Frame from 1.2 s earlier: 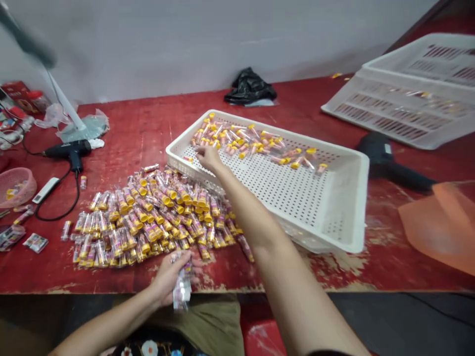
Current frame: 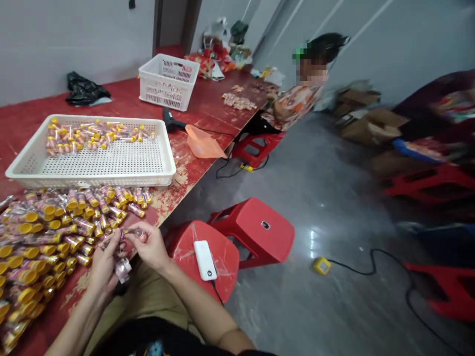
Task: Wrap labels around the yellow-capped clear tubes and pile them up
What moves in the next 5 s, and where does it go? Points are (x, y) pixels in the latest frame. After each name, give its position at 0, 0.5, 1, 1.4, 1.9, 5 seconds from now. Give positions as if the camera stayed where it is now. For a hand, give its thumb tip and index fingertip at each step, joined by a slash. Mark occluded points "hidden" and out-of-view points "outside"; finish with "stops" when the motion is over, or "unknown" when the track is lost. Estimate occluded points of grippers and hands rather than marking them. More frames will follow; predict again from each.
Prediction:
bunch of printed label sleeves: (122, 265) (111, 268) (110, 279) (111, 279) (113, 282) (137, 263)
yellow-capped clear tube: (139, 234) (155, 250) (142, 251) (144, 248) (127, 252) hidden
left hand: (122, 233)/(117, 237) (106, 231)/(108, 246) (105, 238)/(110, 252) (109, 237)/(112, 252) (119, 249)/(122, 237) (144, 227)/(136, 227)
right hand: (120, 236)/(122, 237) (136, 256)/(144, 232) (142, 259)/(139, 248) (144, 254)/(140, 241) (138, 266)/(134, 246) (146, 228)/(149, 232)

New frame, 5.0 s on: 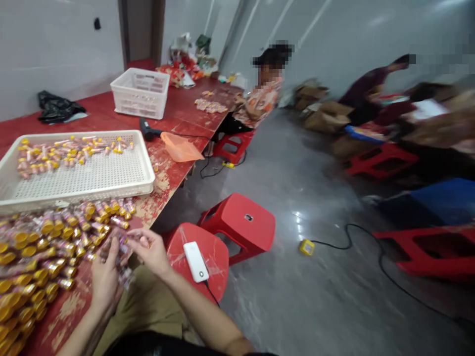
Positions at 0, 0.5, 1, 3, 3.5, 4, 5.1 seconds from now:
bunch of printed label sleeves: (123, 269) (114, 278) (105, 280) (113, 286) (97, 297) (79, 290) (92, 297)
yellow-capped clear tube: (142, 240) (146, 237) (133, 249) (122, 228) hidden hidden hidden
left hand: (127, 233)/(122, 234) (109, 237)/(114, 247) (97, 240)/(99, 254) (102, 254)/(111, 247) (88, 263)/(95, 264) (82, 251)/(92, 258) (78, 255)/(88, 265)
right hand: (129, 234)/(134, 238) (127, 237)/(133, 234) (127, 255)/(127, 242) (126, 228)/(128, 226) (118, 170)/(116, 168) unknown

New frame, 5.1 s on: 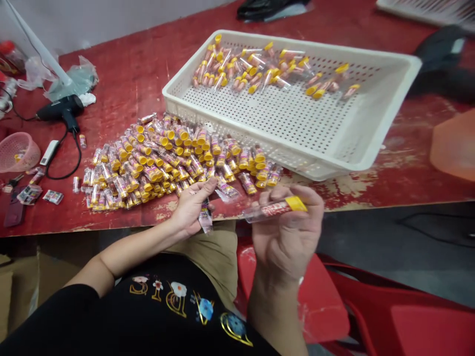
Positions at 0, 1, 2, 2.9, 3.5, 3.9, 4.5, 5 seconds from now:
bunch of printed label sleeves: (206, 217) (207, 222) (201, 218) (200, 221) (205, 228) (206, 225) (211, 224) (178, 233)
yellow-capped clear tube: (276, 209) (258, 225) (262, 226) (247, 230) (232, 215) (233, 211) (242, 185) hidden
left hand: (221, 176)/(212, 189) (222, 184)/(216, 198) (224, 190)/(212, 192) (214, 188)/(208, 200) (224, 198)/(217, 199) (237, 213)/(231, 192) (228, 194)/(224, 186) (197, 216)/(195, 216)
right hand: (292, 211)/(290, 192) (255, 230)/(280, 229) (269, 238)/(272, 229) (261, 215)/(249, 216) (242, 234)/(245, 219) (238, 225)/(244, 216) (254, 193)/(254, 188) (323, 72)/(316, 75)

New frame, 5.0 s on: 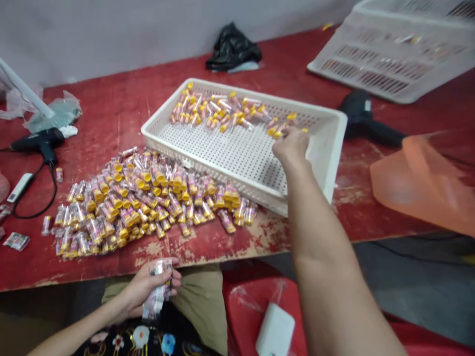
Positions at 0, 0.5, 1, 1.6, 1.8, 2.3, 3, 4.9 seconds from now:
bunch of printed label sleeves: (156, 292) (182, 245) (175, 247) (167, 260) (170, 261) (171, 263) (179, 267) (166, 249)
yellow-capped clear tube: hidden (269, 142) (204, 236) (204, 251) (200, 263) (195, 263) (197, 255) hidden
left hand: (176, 271)/(176, 264) (197, 215)/(191, 215) (186, 223)/(180, 221) (172, 222)/(169, 224) (177, 227)/(174, 229) (189, 248)/(183, 241) (205, 271)/(192, 226) (173, 214)/(175, 220)
right hand: (277, 129)/(272, 129) (255, 136)/(253, 141) (184, 234)/(189, 227) (200, 252)/(196, 238) (193, 268)/(198, 253) (199, 281)/(206, 258) (205, 271)/(208, 264) (182, 218)/(188, 213)

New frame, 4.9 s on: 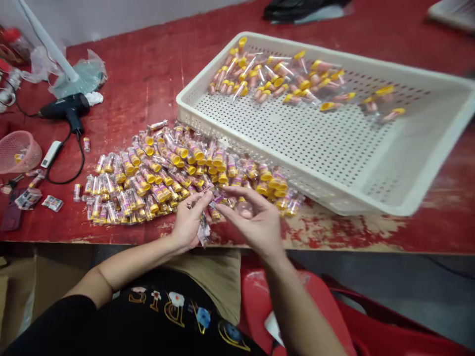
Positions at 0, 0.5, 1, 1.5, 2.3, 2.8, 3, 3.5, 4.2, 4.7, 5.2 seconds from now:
bunch of printed label sleeves: (203, 227) (202, 248) (206, 252) (214, 257) (206, 246) (193, 232) (203, 227) (219, 244) (218, 267) (216, 262) (213, 258)
yellow-capped clear tube: (245, 209) (248, 248) (242, 248) (244, 242) (264, 169) hidden hidden hidden hidden hidden hidden
yellow-capped clear tube: hidden hidden hidden hidden hidden hidden (303, 91) (258, 235) (275, 267) (261, 276) (243, 257)
left hand: (218, 192)/(212, 198) (212, 207)/(209, 212) (238, 233)/(224, 214) (257, 260)/(243, 212) (213, 217)/(216, 208) (205, 202)/(201, 213) (215, 196)/(214, 208) (238, 214)/(227, 217) (238, 224)/(226, 227) (233, 221)/(225, 224) (246, 244)/(230, 226)
right hand: (225, 198)/(230, 192) (237, 251)/(251, 228) (244, 266)/(256, 241) (248, 259)/(263, 257) (269, 183)/(270, 176) unknown

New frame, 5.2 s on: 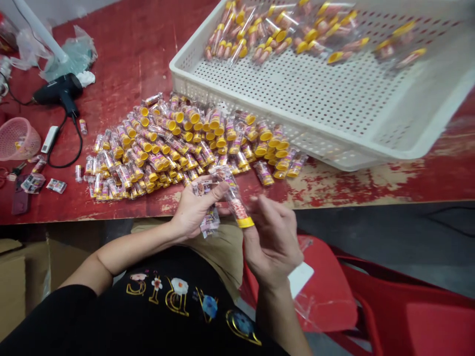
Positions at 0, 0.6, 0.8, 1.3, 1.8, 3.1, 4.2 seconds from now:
bunch of printed label sleeves: (208, 210) (211, 213) (209, 211) (198, 207) (203, 199) (205, 215) (212, 220)
yellow-capped clear tube: hidden hidden hidden (247, 117) (250, 137) (248, 185) (241, 186)
yellow-capped clear tube: (237, 205) (237, 193) (225, 179) (212, 179) (206, 176) (216, 197) (251, 182)
left hand: (238, 185)/(224, 182) (250, 203)/(231, 169) (236, 184)/(219, 162) (220, 180)/(209, 166) (222, 161)/(211, 163) (212, 181)/(216, 182) (214, 191)/(216, 186)
right hand: (242, 222)/(257, 201) (242, 210)/(249, 200) (251, 188)/(253, 170) (243, 120)/(255, 122) (253, 147)/(281, 127) (251, 191)/(264, 186) (243, 201)/(250, 198)

